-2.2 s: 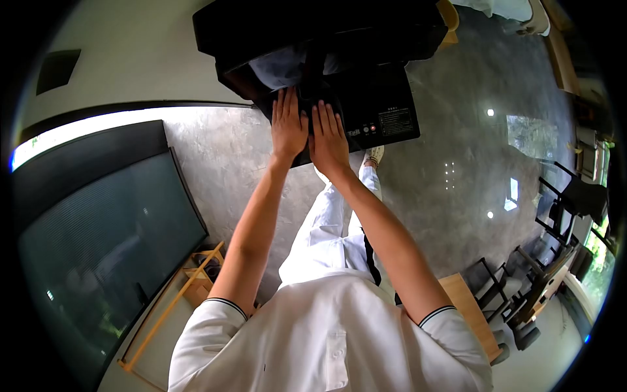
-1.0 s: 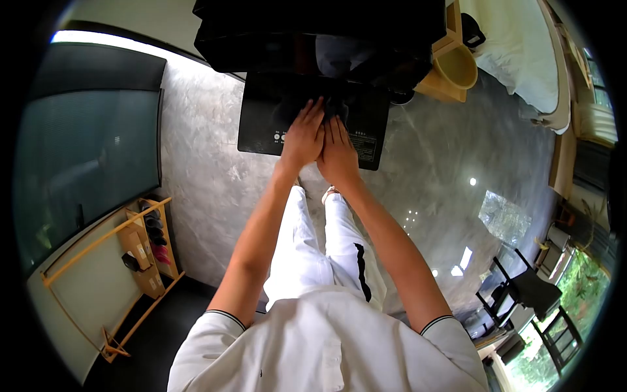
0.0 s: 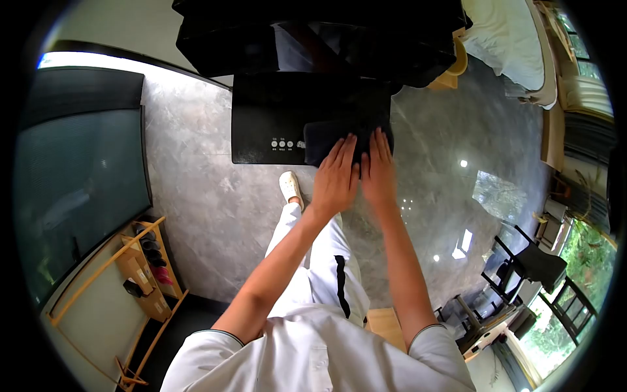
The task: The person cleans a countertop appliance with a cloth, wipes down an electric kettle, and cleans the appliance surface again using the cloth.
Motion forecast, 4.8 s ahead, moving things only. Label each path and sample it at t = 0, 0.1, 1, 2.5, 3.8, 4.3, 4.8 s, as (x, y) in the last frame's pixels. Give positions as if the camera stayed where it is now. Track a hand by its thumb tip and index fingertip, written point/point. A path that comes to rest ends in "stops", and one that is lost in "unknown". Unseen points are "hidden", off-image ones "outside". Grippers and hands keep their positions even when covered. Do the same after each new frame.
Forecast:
dark cleaning cloth: (345, 141) (347, 125) (334, 146) (335, 134) (273, 135) (320, 138) (363, 133)
left hand: (356, 167)/(352, 139) (357, 153)/(355, 126) (333, 165)/(326, 142) (332, 167)/(338, 142) (265, 167)/(260, 141) (317, 168)/(317, 137) (349, 160)/(354, 134)
right hand: (367, 154)/(373, 133) (371, 130)/(377, 109) (348, 169)/(354, 141) (350, 166)/(356, 143) (268, 163)/(273, 140) (325, 166)/(332, 143) (352, 160)/(365, 139)

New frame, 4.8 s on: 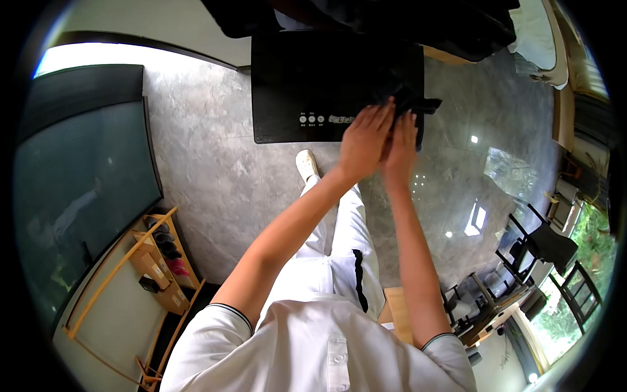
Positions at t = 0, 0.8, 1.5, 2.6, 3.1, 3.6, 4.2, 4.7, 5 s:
dark cleaning cloth: (400, 106) (352, 110) (384, 119) (415, 39) (446, 31) (438, 37) (503, 1) (402, 34) (505, 6)
left hand: (386, 135)/(392, 107) (349, 148)/(355, 122) (386, 153)/(385, 129) (424, 67)/(415, 46) (445, 51)/(434, 37) (446, 49)/(436, 40) unknown
right hand: (388, 135)/(401, 113) (364, 149)/(367, 126) (392, 151)/(392, 130) (428, 64)/(425, 42) (452, 45)/(453, 17) (449, 40)/(432, 30) (501, 1)/outside (415, 25)/(416, 23) (504, 3)/outside

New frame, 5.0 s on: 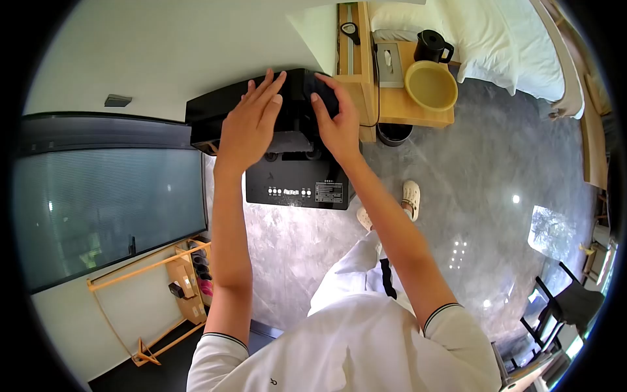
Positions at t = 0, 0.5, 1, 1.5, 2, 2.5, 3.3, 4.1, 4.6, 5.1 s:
dark cleaning cloth: (323, 96) (329, 156) (285, 162) (302, 148) (275, 165) (299, 153) (207, 150) (213, 154) (298, 150) (297, 161)
left hand: (276, 95)/(282, 74) (280, 103)/(283, 75) (279, 105)/(285, 77) (280, 103)/(284, 76) (279, 105)/(284, 77) (203, 117)/(211, 95) (188, 129)/(208, 111) (192, 130)/(210, 111) (197, 130)/(212, 109) (200, 132)/(212, 109)
right hand: (316, 96)/(321, 80) (330, 149)/(329, 144) (284, 154)/(287, 145) (307, 140)/(313, 135) (280, 146)/(283, 141) (305, 147)/(320, 143) (197, 159)/(190, 151) (203, 161)/(193, 155) (300, 156)/(302, 146) (291, 166)/(290, 153)

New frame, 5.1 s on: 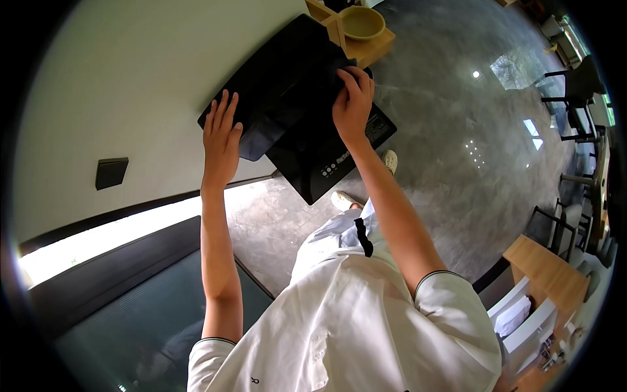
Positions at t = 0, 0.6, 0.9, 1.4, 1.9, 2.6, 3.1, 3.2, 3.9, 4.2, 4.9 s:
dark cleaning cloth: (349, 76) (344, 76) (338, 79) (345, 76) (345, 78) (253, 119) (308, 55) (315, 55) (481, 41) (508, 26) outside
right hand: (345, 89)/(340, 71) (342, 93)/(335, 73) (342, 95)/(335, 76) (344, 97)/(337, 72) (345, 99)/(337, 74) (253, 137)/(236, 120) (314, 69)/(300, 55) (317, 65)/(303, 50) (494, 46)/(477, 21) (518, 34)/(503, 11) outside

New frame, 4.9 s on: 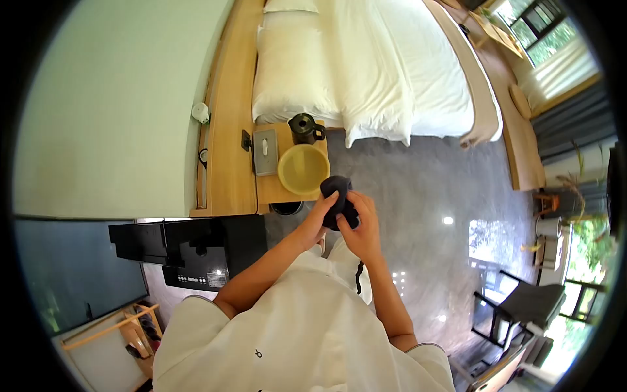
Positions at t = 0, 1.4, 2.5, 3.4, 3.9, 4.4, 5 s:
dark cleaning cloth: (338, 201) (325, 195) (293, 344) (193, 323) (179, 319) (172, 307) (173, 306)
black electric kettle: (305, 128) (309, 125) (218, 285) (193, 259) (197, 251) (194, 255) (194, 255)
left hand: (333, 192)/(345, 189) (314, 195)/(321, 188) (285, 352)/(284, 339) (183, 322)/(192, 313) (169, 315)/(179, 309) (171, 316)/(166, 294) (161, 304)/(161, 299)
right hand: (346, 213)/(348, 191) (320, 130)/(329, 135) (241, 295)/(242, 290) (199, 264)/(203, 259) (204, 263)/(207, 248) (179, 303)/(178, 282) (174, 311)/(172, 290)

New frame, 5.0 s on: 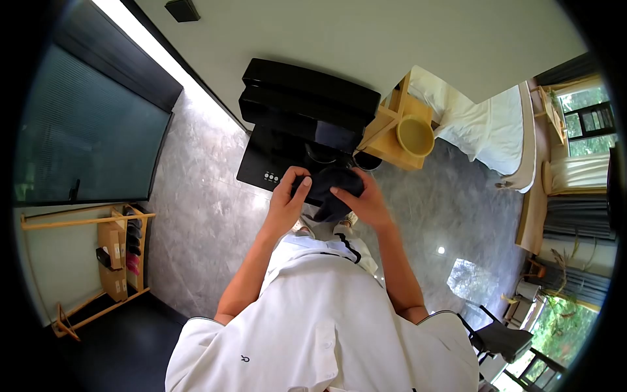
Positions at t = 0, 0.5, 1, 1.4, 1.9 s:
dark cleaning cloth: (330, 189) (353, 205) (435, 218) (473, 222) (487, 184)
left hand: (308, 183)/(307, 177) (333, 202)/(336, 195) (437, 239)/(442, 227) (472, 246)/(471, 237) (489, 187)/(491, 171)
right hand: (332, 196)/(337, 170) (360, 208)/(367, 188) (434, 220)/(422, 213) (472, 225)/(469, 211) (485, 186)/(485, 173)

